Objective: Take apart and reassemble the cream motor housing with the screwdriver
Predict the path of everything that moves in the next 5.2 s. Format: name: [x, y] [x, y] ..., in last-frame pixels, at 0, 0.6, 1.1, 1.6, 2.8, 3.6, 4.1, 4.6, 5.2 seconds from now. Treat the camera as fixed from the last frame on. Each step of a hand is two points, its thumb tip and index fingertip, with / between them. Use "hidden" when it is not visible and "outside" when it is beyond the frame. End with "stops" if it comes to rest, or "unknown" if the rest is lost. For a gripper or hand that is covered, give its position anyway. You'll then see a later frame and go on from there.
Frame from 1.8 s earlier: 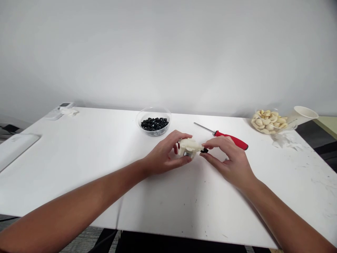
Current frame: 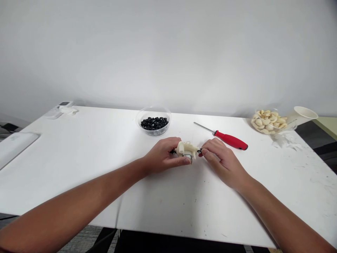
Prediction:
cream motor housing: [187, 151] [189, 155] [193, 152] [193, 152] [194, 153] [194, 148] stops
left hand: [192, 162]/[183, 159] [188, 153]/[183, 161] [192, 163]/[187, 159] [192, 161]/[186, 160] [195, 168]/[183, 159] [191, 152]/[188, 147] [190, 150]/[190, 149] [190, 150]/[188, 150] [190, 151]/[185, 155]
right hand: [202, 151]/[201, 159] [193, 161]/[199, 163] [200, 150]/[200, 158] [199, 156]/[200, 163] [202, 159]/[200, 160] [201, 158]/[197, 144] [201, 159]/[197, 141] [204, 159]/[198, 142] [203, 158]/[197, 144]

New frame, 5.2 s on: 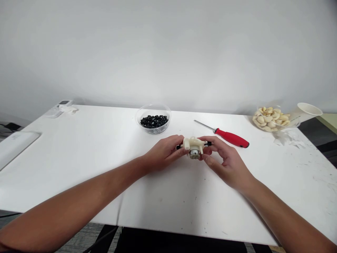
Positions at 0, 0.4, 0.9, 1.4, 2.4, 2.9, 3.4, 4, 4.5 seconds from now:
cream motor housing: [194, 148] [192, 145] [197, 142] [196, 141] [194, 142] stops
left hand: [190, 149]/[185, 153] [187, 145]/[178, 155] [184, 150]/[183, 154] [183, 145]/[179, 155] [182, 145]/[183, 156] [182, 145]/[182, 157] [181, 145]/[177, 158] [180, 141]/[173, 157] [185, 143]/[173, 150]
right hand: [203, 156]/[197, 142] [203, 145]/[205, 155] [211, 138]/[213, 155] [210, 144]/[209, 155] [209, 143]/[207, 157] [213, 137]/[204, 153] [204, 150]/[201, 152] [202, 151]/[214, 162] [204, 147]/[215, 160]

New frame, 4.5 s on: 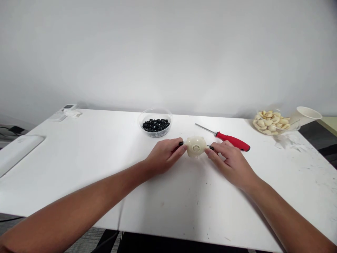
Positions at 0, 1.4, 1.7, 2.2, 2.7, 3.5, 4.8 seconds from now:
cream motor housing: [196, 147] [195, 152] [196, 156] [205, 169] [204, 171] [203, 172] [198, 169]
left hand: [187, 146]/[175, 154] [197, 168]/[182, 156] [197, 178]/[183, 158] [209, 197]/[189, 168] [209, 195]/[187, 170] [207, 193]/[188, 171] [205, 183]/[193, 170]
right hand: [205, 150]/[217, 163] [253, 154]/[210, 124] [259, 134]/[209, 123] [254, 170]/[219, 122] [232, 158]/[204, 131] [211, 157]/[194, 138] [201, 162]/[187, 150]

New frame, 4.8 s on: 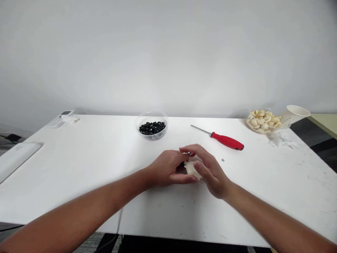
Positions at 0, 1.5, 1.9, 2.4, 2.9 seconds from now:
left hand: [200, 183]/[190, 171] [199, 183]/[182, 171] [200, 185]/[187, 171] [197, 179]/[181, 170] [198, 184]/[196, 169]
right hand: [195, 162]/[182, 151] [216, 164]/[193, 139] [193, 157]/[183, 146] [191, 187]/[193, 139] [182, 191]/[178, 158]

